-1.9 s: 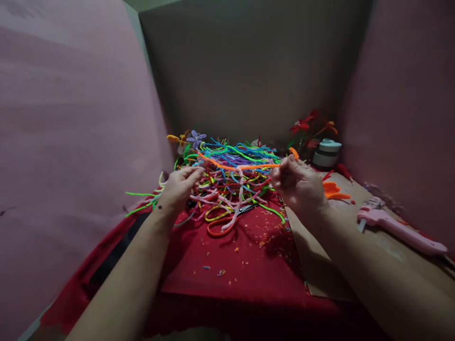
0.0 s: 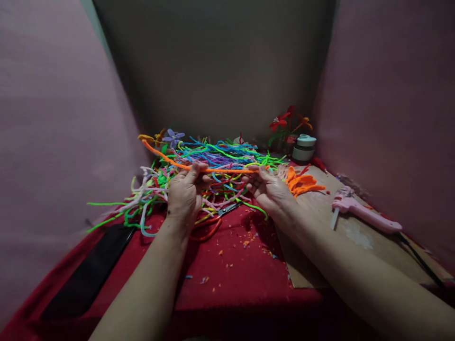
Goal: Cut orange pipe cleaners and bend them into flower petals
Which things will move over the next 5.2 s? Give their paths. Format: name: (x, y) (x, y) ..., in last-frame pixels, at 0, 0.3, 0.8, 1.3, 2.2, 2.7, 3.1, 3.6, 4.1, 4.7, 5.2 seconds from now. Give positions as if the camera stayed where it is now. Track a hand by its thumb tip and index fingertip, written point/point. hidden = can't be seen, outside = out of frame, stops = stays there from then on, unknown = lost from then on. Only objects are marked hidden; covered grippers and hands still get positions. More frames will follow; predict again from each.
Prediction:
long orange pipe cleaner: (210, 171) (211, 172) (220, 175) (203, 225) (303, 239) (306, 244) (261, 256) (245, 259) (252, 262) (250, 259) (261, 257)
left hand: (201, 161)/(204, 167) (201, 163)/(204, 169) (202, 165)/(206, 169) (234, 185)/(237, 189) (234, 183)/(233, 192) (234, 187)/(235, 192) (237, 189)/(235, 194) (237, 189)/(234, 195) (232, 191)/(226, 197) (206, 220)/(207, 220) (207, 230)/(205, 230)
right hand: (259, 167)/(255, 168) (262, 165)/(259, 163) (266, 164)/(261, 160) (250, 174)/(241, 170) (237, 195)/(233, 201) (237, 195)/(236, 200) (235, 192)/(239, 201) (237, 193)/(238, 202) (236, 196)/(234, 197) (243, 189)/(242, 187) (249, 182)/(249, 181)

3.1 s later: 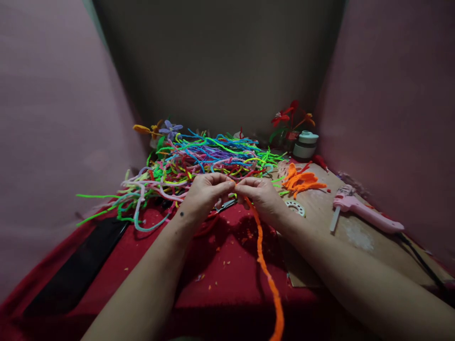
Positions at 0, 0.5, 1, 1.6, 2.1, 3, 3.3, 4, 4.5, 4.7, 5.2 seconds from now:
long orange pipe cleaner: (260, 254) (243, 257) (250, 260) (248, 256) (259, 255) (262, 254) (279, 244) (277, 247) (264, 256) (267, 257) (259, 256)
red and yellow scissors: (219, 209) (219, 209) (219, 209) (214, 213) (207, 213) (222, 193) (222, 193) (223, 195) (224, 194) (210, 178) (198, 175)
left hand: (237, 185)/(234, 190) (236, 184)/(233, 190) (231, 186)/(225, 193) (203, 215)/(203, 216) (204, 226)/(201, 226) (211, 200)/(208, 198) (205, 199)/(208, 198) (213, 206)/(213, 204) (218, 205)/(217, 205) (230, 193)/(221, 193) (223, 190)/(214, 186)
right hand: (234, 187)/(238, 196) (236, 189)/(237, 197) (235, 192)/(233, 193) (242, 184)/(241, 182) (249, 178)/(249, 176) (249, 177)/(249, 177) (247, 177)/(248, 176) (246, 179)/(247, 176) (242, 186)/(242, 182) (236, 190)/(233, 186) (228, 204)/(227, 202)

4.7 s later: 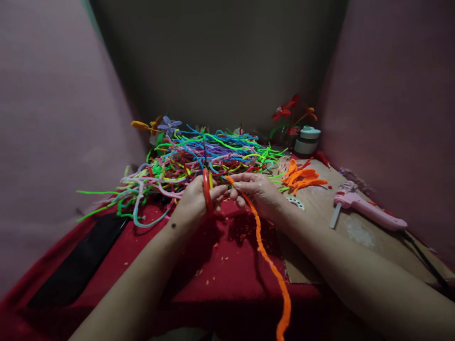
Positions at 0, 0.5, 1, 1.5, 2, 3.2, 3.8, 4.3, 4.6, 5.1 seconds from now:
long orange pipe cleaner: (264, 254) (256, 252) (271, 242) (267, 238) (267, 242) (264, 229) (232, 205) (220, 206) (220, 206) (227, 195)
red and yellow scissors: (207, 174) (194, 171) (211, 178) (219, 190) (220, 190) (179, 169) (188, 173) (179, 172) (182, 173) (176, 175)
left hand: (228, 190)/(219, 190) (220, 186)/(211, 182) (216, 191)/(210, 191) (205, 199)/(207, 196) (212, 200)/(210, 198) (210, 181)/(198, 178) (219, 185)/(216, 187) (213, 184)/(205, 185) (213, 185)/(206, 186) (203, 178)/(197, 184)
right hand: (233, 186)/(231, 182) (225, 200)/(224, 198) (236, 180)/(236, 179) (245, 173)/(245, 172) (241, 175)/(243, 176) (220, 204)/(223, 207) (222, 201)/(223, 205) (221, 212)/(223, 214) (221, 210)/(217, 211) (225, 194)/(221, 195)

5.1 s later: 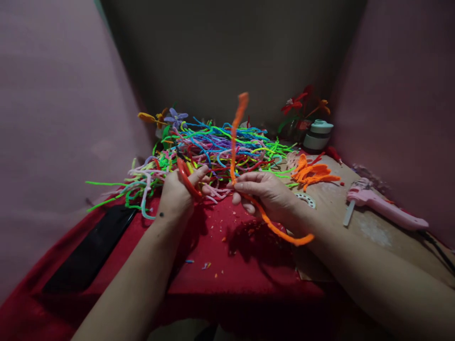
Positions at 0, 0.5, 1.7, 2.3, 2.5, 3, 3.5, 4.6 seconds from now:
long orange pipe cleaner: (237, 188) (250, 165) (250, 167) (249, 169) (250, 167) (250, 166) (249, 168) (234, 185)
red and yellow scissors: (185, 166) (222, 179) (225, 183) (223, 181) (224, 182) (225, 184) (225, 186) (210, 169)
left hand: (212, 170)/(206, 176) (216, 191)/(216, 187) (211, 190)/(213, 191) (218, 190)/(215, 188) (216, 192)/(214, 191) (215, 192)/(214, 193) (214, 192)/(213, 193) (240, 182)/(228, 181)
right hand: (236, 186)/(231, 188) (248, 166)/(247, 167) (249, 171)/(250, 172) (249, 173)/(249, 169) (250, 171)/(253, 169) (252, 172)/(255, 168) (249, 174)/(253, 171) (235, 187)/(239, 187)

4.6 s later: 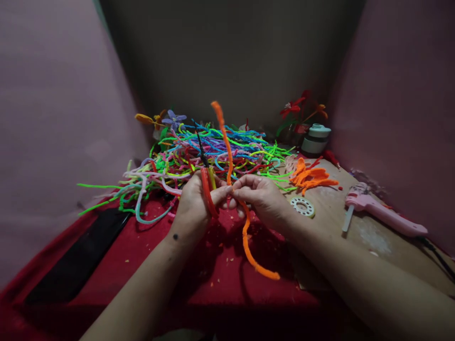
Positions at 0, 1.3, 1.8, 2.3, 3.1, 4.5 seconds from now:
long orange pipe cleaner: (232, 189) (238, 185) (248, 179) (251, 182) (256, 183) (254, 179)
red and yellow scissors: (207, 172) hidden (226, 194) (226, 197) (227, 195) (222, 186)
right hand: (232, 192)/(236, 191) (239, 177)/(243, 182) (249, 172)/(252, 172) (250, 182)/(250, 177) (258, 182)/(256, 177) (252, 178)/(253, 174)

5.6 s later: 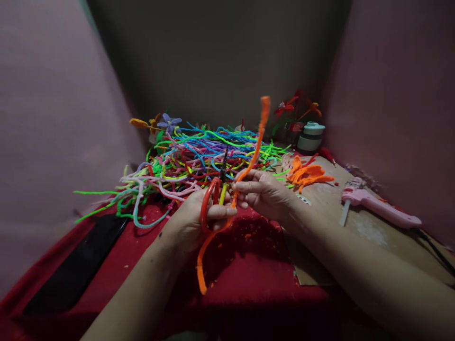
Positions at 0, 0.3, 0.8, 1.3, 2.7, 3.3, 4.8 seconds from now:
long orange pipe cleaner: (236, 191) (235, 191) (226, 184) (236, 177) (251, 173) (257, 170) (229, 199)
red and yellow scissors: (220, 182) (218, 181) (216, 180) (215, 179) (215, 180) (211, 179) (189, 170)
left hand: (238, 212)/(235, 204) (236, 210)/(232, 203) (234, 209)/(227, 207) (231, 207)/(230, 200) (228, 214)/(223, 202) (223, 209)/(220, 200) (221, 187)/(215, 187)
right hand: (235, 186)/(238, 181) (236, 187)/(236, 178) (228, 198)/(230, 199) (231, 190)/(234, 189) (251, 165)/(258, 165) (261, 160)/(269, 160) (232, 190)/(226, 196)

